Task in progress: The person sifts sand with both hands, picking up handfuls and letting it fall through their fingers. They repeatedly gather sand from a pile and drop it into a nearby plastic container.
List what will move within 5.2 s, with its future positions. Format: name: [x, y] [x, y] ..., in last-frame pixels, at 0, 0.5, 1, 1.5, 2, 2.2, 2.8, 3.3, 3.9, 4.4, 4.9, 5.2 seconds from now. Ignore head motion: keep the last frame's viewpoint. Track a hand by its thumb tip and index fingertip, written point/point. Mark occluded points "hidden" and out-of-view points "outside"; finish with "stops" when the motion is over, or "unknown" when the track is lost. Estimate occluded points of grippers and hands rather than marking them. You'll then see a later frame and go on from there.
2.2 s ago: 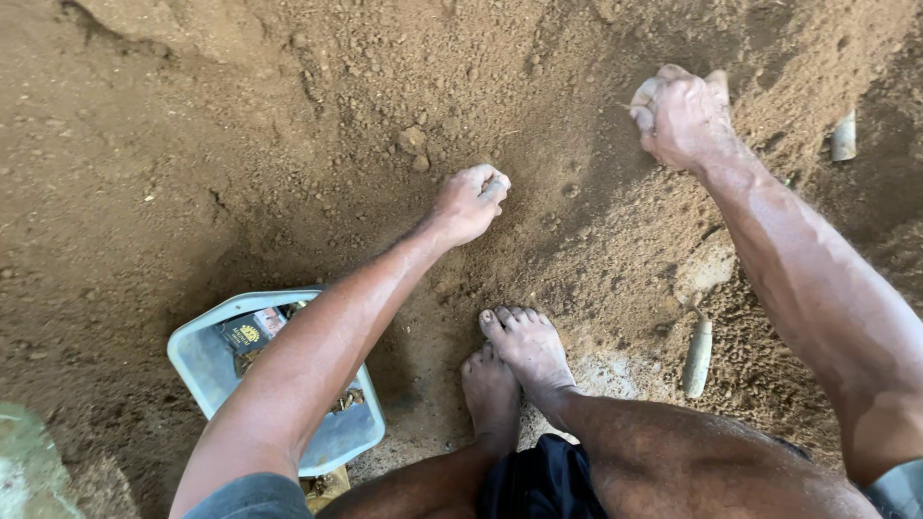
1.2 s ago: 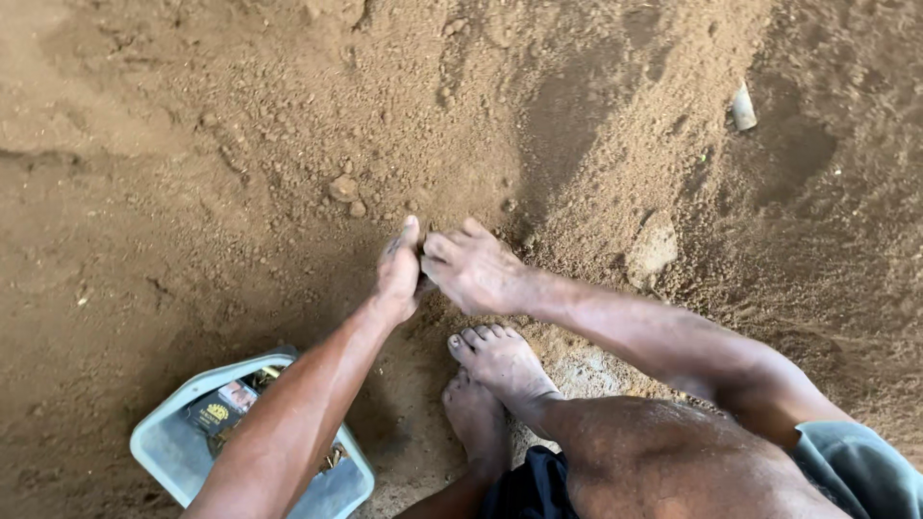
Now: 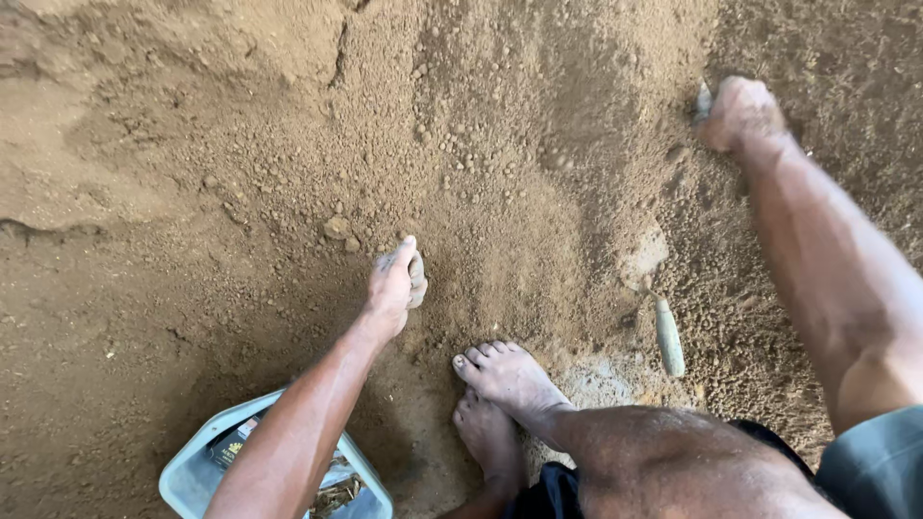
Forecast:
wooden-handled hoe: [704, 99] [701, 57] [777, 54] [770, 114] stops
handful of small dirt clods: [415, 270] [427, 266] [438, 253] [453, 243] [461, 248] [465, 248] [468, 249] [413, 259] [356, 305] [384, 283] [395, 285] [386, 289]
left hand: [411, 237]/[412, 270] [424, 233]/[423, 264] [434, 222]/[433, 254] [449, 208]/[456, 238] [459, 217]/[463, 246] [464, 215]/[467, 244] [463, 214]/[478, 242] [406, 229]/[409, 257] [349, 271]/[351, 302] [379, 249]/[377, 279] [391, 251]/[388, 280] [380, 254]/[380, 282]
right hand: [481, 376]/[464, 358] [479, 376]/[464, 357] [484, 375]/[466, 354] [487, 377]/[471, 357] [613, 126]/[619, 124] [649, 132]/[654, 124] [635, 125]/[633, 120] [458, 227]/[448, 210] outside [465, 229]/[458, 175] [466, 146]/[462, 108] [479, 376]/[456, 353]

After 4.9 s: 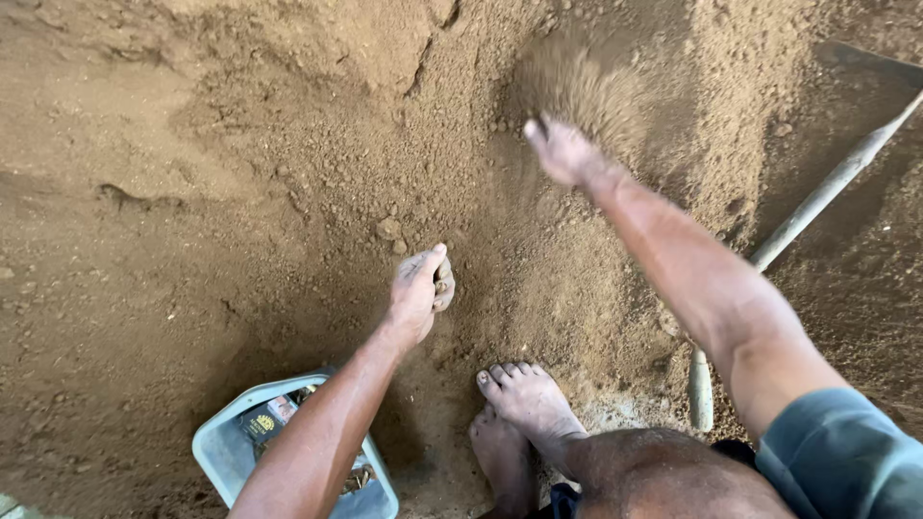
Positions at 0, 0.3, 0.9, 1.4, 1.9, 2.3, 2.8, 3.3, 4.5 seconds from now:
right hand: [528, 162]/[529, 127] [504, 384]/[486, 358] [507, 393]/[492, 372] [506, 393]/[492, 372] [503, 390]/[490, 370] [507, 391]/[492, 371] [507, 391]/[490, 367] [505, 387]/[492, 366] [518, 156]/[501, 148]

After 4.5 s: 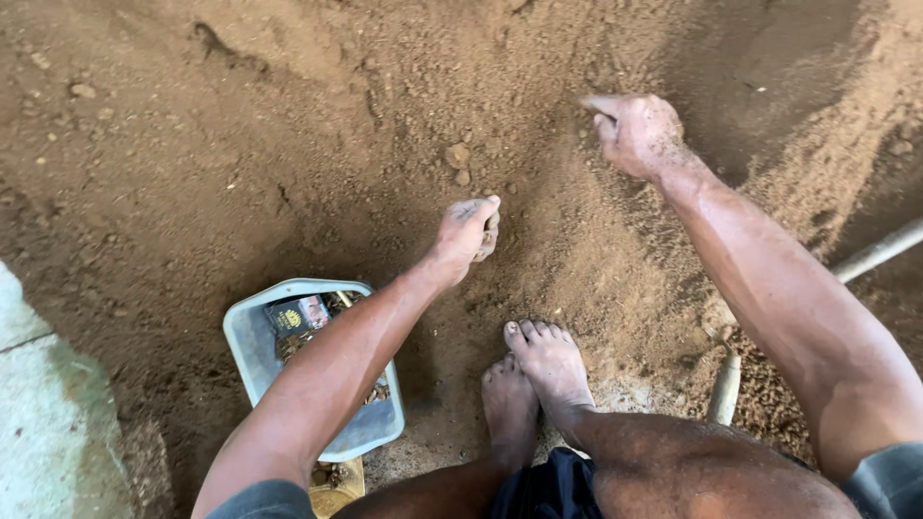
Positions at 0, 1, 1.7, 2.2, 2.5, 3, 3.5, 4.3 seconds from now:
handful of small dirt clods: [487, 232] [469, 219] [477, 226] [479, 228] [485, 227] [495, 231] stops
left hand: [497, 200]/[489, 225] [473, 185]/[464, 213] [485, 193]/[477, 221] [487, 193]/[479, 220] [494, 195]/[485, 222] [504, 197]/[496, 223] [509, 205]/[505, 227] [507, 205]/[503, 230]
right hand: [603, 126]/[586, 113] [529, 321]/[514, 298] [530, 352]/[518, 329] [527, 345]/[515, 321] [669, 139]/[646, 136] [624, 135]/[620, 144] [599, 220]/[592, 227] [602, 183]/[597, 187]

